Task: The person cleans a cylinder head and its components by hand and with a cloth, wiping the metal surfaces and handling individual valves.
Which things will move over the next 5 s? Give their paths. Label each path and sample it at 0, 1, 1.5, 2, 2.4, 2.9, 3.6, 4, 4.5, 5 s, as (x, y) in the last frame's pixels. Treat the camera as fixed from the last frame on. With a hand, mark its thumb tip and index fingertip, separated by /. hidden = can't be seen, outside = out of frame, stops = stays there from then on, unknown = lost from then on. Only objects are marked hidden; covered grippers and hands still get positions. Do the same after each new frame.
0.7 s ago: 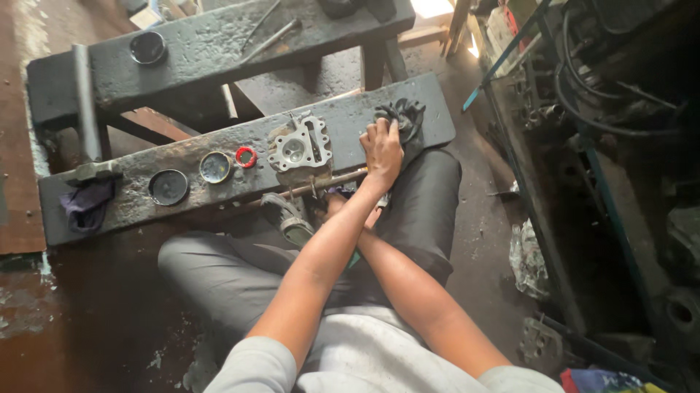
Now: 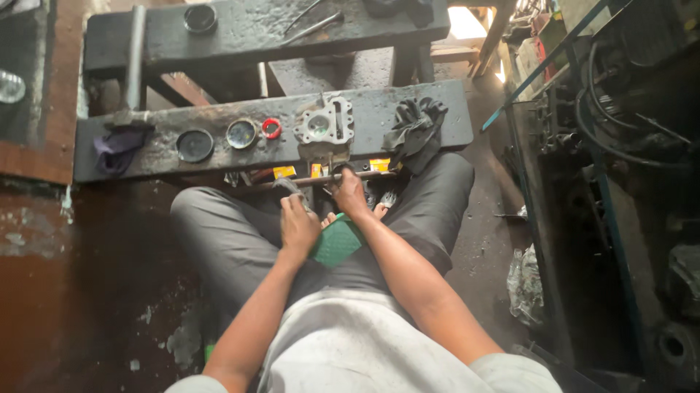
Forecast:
short black rubber tube: (338, 174) (360, 178) (361, 187) hidden hidden hidden hidden hidden hidden hidden
left hand: (307, 209)/(301, 194) (327, 220)/(306, 217) (327, 224)/(319, 226) (305, 191)/(316, 195) (318, 185)/(330, 191) (332, 220)/(330, 197) (324, 176)/(339, 180) (324, 174)/(336, 180) (324, 175)/(335, 177) (322, 185)/(334, 186)
right hand: (332, 184)/(341, 179) (353, 182)/(360, 171) (355, 189)/(358, 183) (353, 176)/(355, 175) (344, 164)/(345, 161) (344, 164)/(346, 161) (342, 165)/(343, 162) (336, 175)/(337, 172) (341, 155)/(342, 153) (344, 156)/(345, 153)

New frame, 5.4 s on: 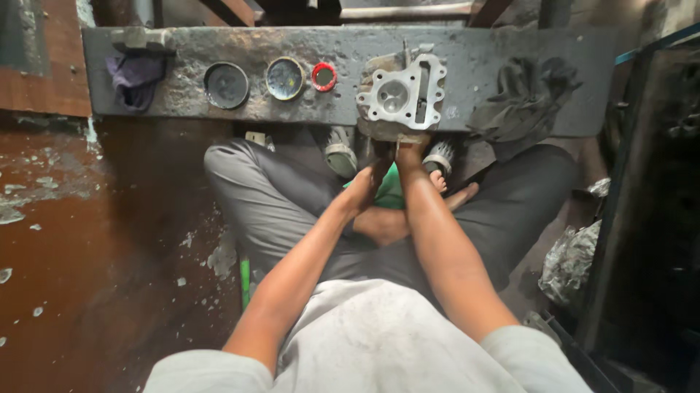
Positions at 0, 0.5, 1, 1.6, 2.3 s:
left hand: (387, 147)/(401, 141) (382, 146)/(397, 144) (383, 149)/(387, 145) (386, 133)/(388, 137) (385, 151)/(385, 148)
right hand: (412, 116)/(412, 112) (404, 121)/(405, 116) (387, 144)/(388, 140) (367, 163)/(369, 159) (406, 154)/(403, 156)

